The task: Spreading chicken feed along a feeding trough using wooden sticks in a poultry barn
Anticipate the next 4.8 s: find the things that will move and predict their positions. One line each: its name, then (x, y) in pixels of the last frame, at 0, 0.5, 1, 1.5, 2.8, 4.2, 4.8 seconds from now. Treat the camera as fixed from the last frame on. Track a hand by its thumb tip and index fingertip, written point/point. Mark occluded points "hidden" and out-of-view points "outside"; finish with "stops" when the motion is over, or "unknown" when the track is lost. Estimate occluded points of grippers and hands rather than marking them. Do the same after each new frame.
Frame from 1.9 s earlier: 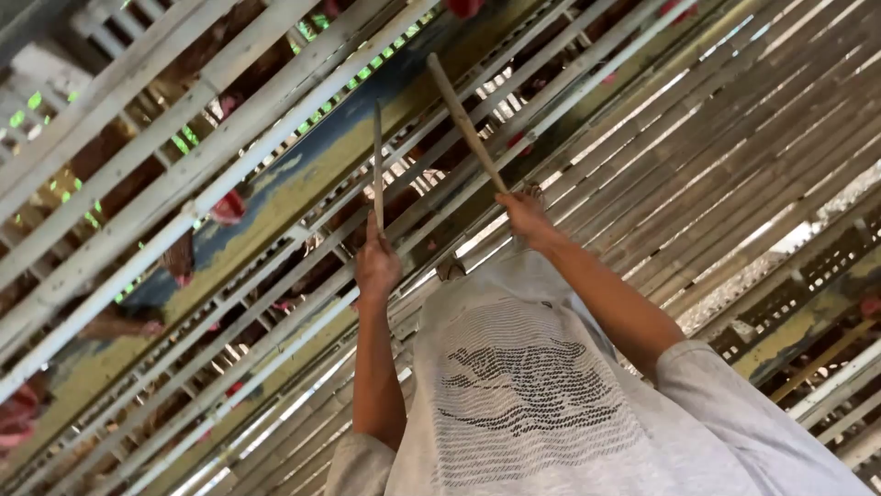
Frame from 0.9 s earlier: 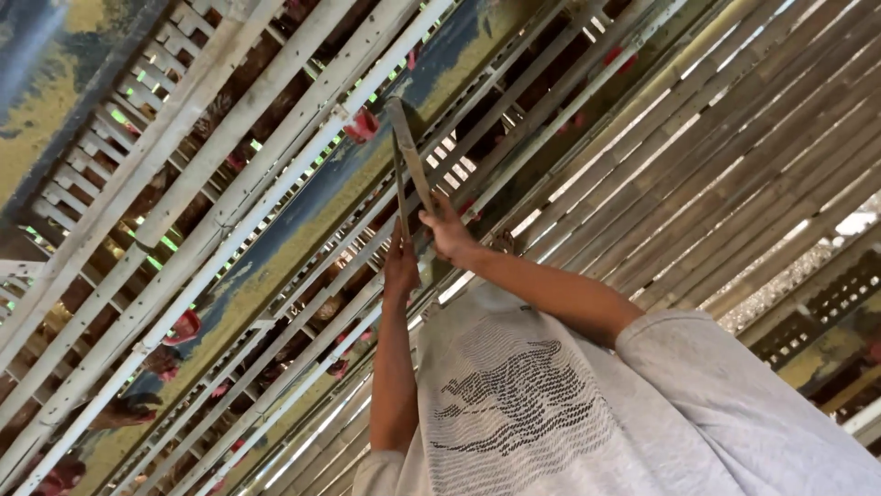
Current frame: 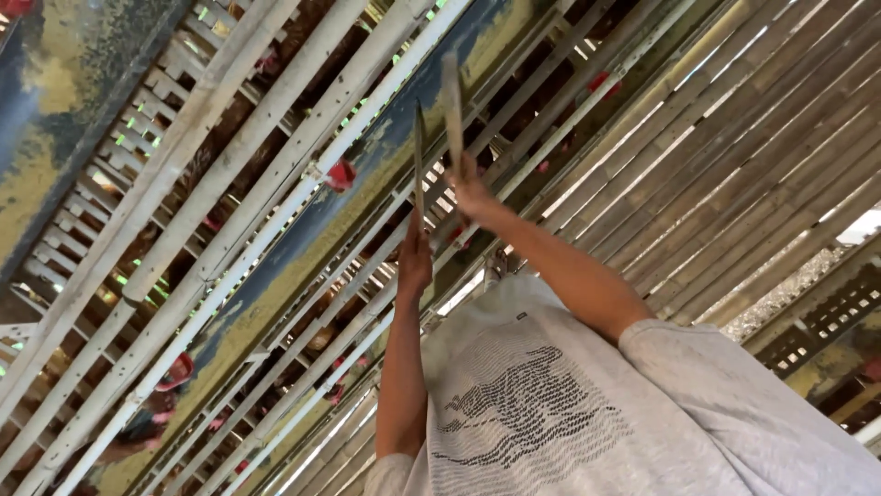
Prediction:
thin wooden stick: (418, 168) (429, 155) (436, 133) (442, 124) (435, 151) (372, 242) (392, 209)
wide flat wooden stick: (454, 127) (474, 101) (495, 67) (523, 17) (479, 104) (424, 222) (437, 185)
left hand: (420, 236)/(414, 210) (426, 216)/(423, 188) (432, 204)/(427, 176) (438, 189)/(433, 163) (431, 204)/(429, 176) (378, 303)/(373, 276) (394, 269)/(390, 245)
right hand: (449, 169)/(457, 152) (462, 143)/(480, 131) (489, 124)/(502, 94) (528, 48)/(508, 75) (481, 154)/(490, 136) (438, 261)/(449, 237) (467, 252)/(462, 214)

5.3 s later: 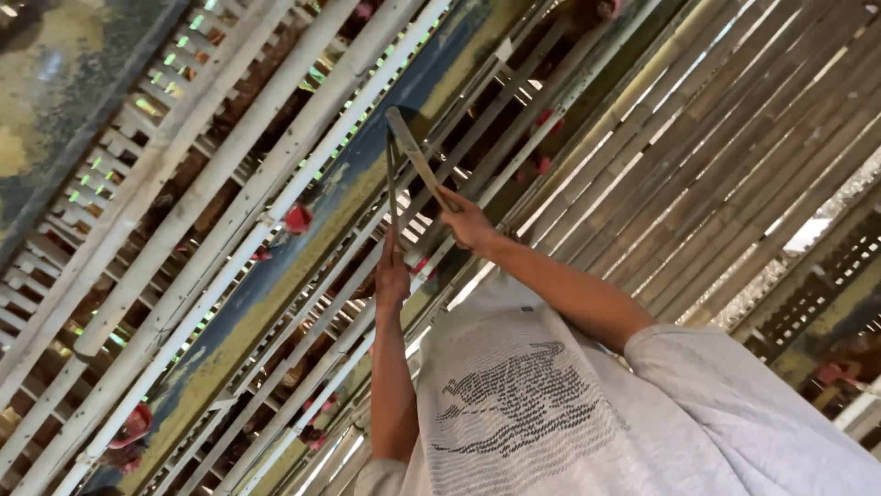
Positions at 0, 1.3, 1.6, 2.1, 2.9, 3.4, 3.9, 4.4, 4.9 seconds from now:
thin wooden stick: (392, 193) (456, 110) (456, 112) (452, 122) (408, 186) (357, 253) (334, 303) (324, 320) (331, 300)
wide flat wooden stick: (420, 165) (498, 54) (524, 9) (520, 26) (496, 87) (418, 190) (379, 251) (369, 265) (387, 248)
left hand: (393, 248)/(388, 229) (455, 163)/(449, 150) (458, 163)/(450, 149) (457, 166)/(451, 156) (422, 233)/(415, 211) (383, 305)/(376, 282) (364, 353)/(358, 329) (357, 371)/(352, 349) (360, 348)/(354, 326)
right hand: (444, 218)/(438, 191) (484, 106)/(496, 79) (516, 50)/(523, 33) (527, 53)/(530, 54) (506, 118)/(509, 96) (441, 212)/(436, 191) (398, 266)/(394, 242) (393, 280)/(385, 257) (407, 265)/(402, 243)

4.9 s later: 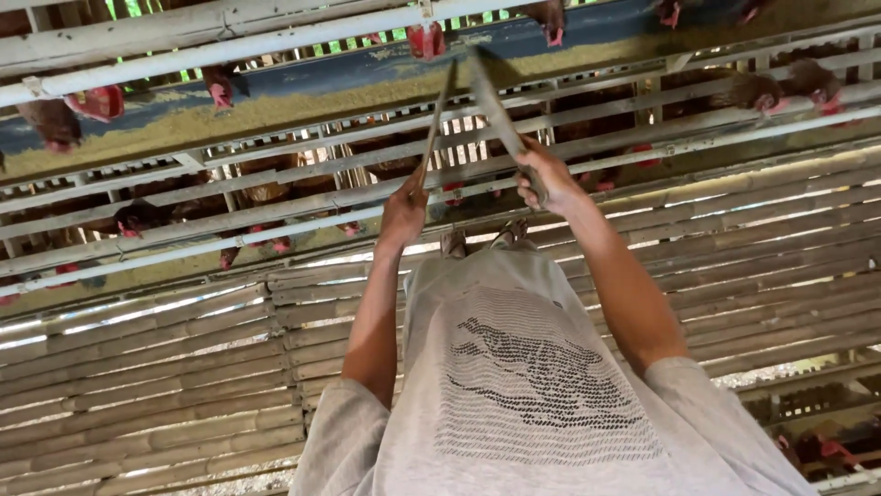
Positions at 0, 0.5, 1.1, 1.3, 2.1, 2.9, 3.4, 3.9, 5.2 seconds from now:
thin wooden stick: (435, 127) (446, 116) (465, 114) (411, 130) (349, 147) (374, 141) (308, 162) (251, 165) (338, 150)
wide flat wooden stick: (505, 127) (545, 120) (540, 117) (540, 117) (536, 113) (482, 123) (468, 132) (457, 131) (507, 128)
left hand: (428, 190)/(428, 168) (431, 164)/(431, 153) (449, 153)/(449, 142) (402, 170)/(398, 162) (349, 192)/(344, 185) (370, 193)/(366, 185) (325, 199)/(320, 173) (262, 209)/(262, 190) (354, 208)/(349, 192)
right hand: (517, 154)/(516, 135) (544, 168)/(550, 145) (540, 171)/(549, 145) (539, 172)/(547, 147) (533, 175)/(544, 147) (487, 173)/(492, 150) (489, 181)/(489, 153) (478, 183)/(476, 152) (541, 198)/(537, 164)

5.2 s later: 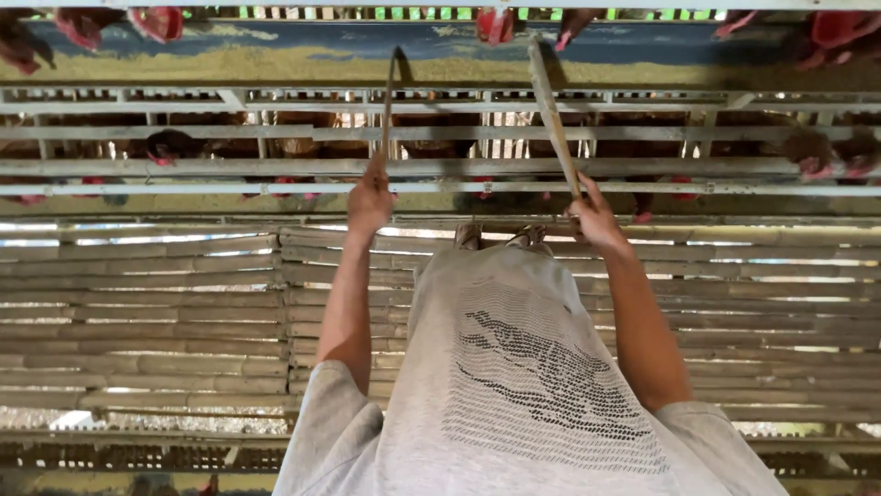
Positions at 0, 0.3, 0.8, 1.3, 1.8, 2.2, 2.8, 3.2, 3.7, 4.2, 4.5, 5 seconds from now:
thin wooden stick: (387, 116) (442, 109) (508, 102) (568, 105) (675, 101) (727, 102) (781, 107) (785, 102) (807, 96) (829, 97) (813, 98) (756, 98)
wide flat wooden stick: (556, 130) (546, 124) (637, 138) (657, 124) (749, 98) (814, 96) (819, 100) outside outside outside (878, 96) (859, 98)
left hand: (391, 177)/(388, 160) (426, 168)/(427, 149) (475, 146)/(477, 134) (529, 143)/(523, 138) (642, 135)/(627, 138) (697, 131)/(674, 143) (753, 146)/(733, 137) (758, 134)/(736, 130) (782, 131)/(749, 130) (802, 138)/(777, 129) (782, 137)/(752, 136) (723, 142)/(696, 141)
right hand: (575, 207)/(578, 172) (567, 211)/(569, 176) (619, 202)/(632, 184) (630, 178)/(643, 169) (713, 136)/(719, 127) (750, 133)/(775, 120) (768, 137)/(790, 122) (828, 121)/(851, 111) (861, 114)/outside outside (824, 133)/(840, 124) (807, 138)/(823, 126)

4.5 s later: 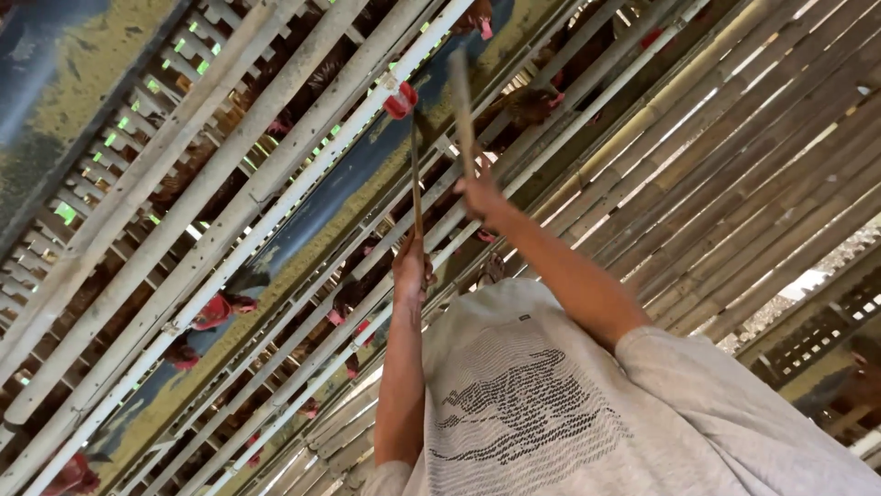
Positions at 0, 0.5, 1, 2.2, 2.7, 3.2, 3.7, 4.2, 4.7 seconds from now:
thin wooden stick: (416, 182) (388, 211) (358, 252) (385, 256) (425, 175) (456, 146) (466, 133) (473, 131) (476, 131)
wide flat wooden stick: (465, 124) (448, 148) (418, 175) (383, 235) (475, 107) (492, 87) (529, 48) (556, 17) outside
left hand: (415, 235)/(416, 230) (389, 268)/(390, 262) (356, 303)/(363, 293) (381, 278)/(384, 266) (420, 222)/(422, 219) (453, 193)/(453, 190) (467, 192)/(461, 187) (476, 184)/(470, 183) (483, 185)/(477, 186)
right hand: (454, 187)/(475, 150) (439, 210)/(459, 170) (416, 235)/(431, 197) (383, 300)/(396, 256) (464, 170)/(476, 137) (481, 147)/(495, 117) (518, 103)/(527, 78) (556, 40)/(552, 41) (576, 29)/(586, 18)

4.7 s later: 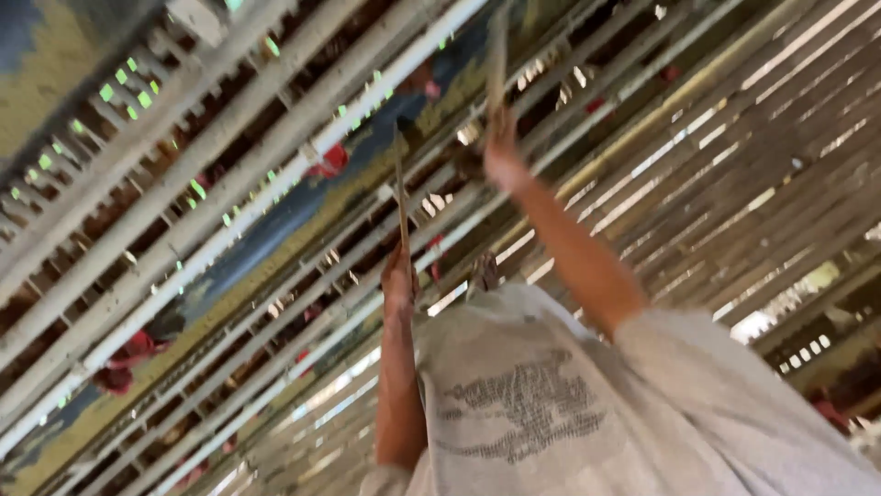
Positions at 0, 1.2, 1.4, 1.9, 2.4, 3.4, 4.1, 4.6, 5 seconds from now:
thin wooden stick: (402, 196) (380, 208) (372, 215) (363, 226) (387, 179) (465, 129) (485, 113) (498, 97) (502, 92)
wide flat wooden stick: (496, 80) (451, 122) (398, 187) (389, 206) (423, 182) (553, 37) (580, 3) outside outside
left hand: (403, 249)/(402, 245) (373, 260)/(378, 256) (365, 270)/(369, 263) (355, 278)/(360, 270) (383, 233)/(384, 230) (462, 184)/(457, 186) (486, 170)/(479, 172) (498, 152)/(488, 153) (503, 151)/(494, 152)
right hand: (489, 121)/(504, 107) (432, 181)/(458, 144) (396, 249)/(405, 207) (398, 264)/(402, 223) (435, 249)/(439, 210) (535, 83)/(552, 54) (567, 60)/(580, 29) (582, 50)/(594, 17) (595, 41)/(609, 11)

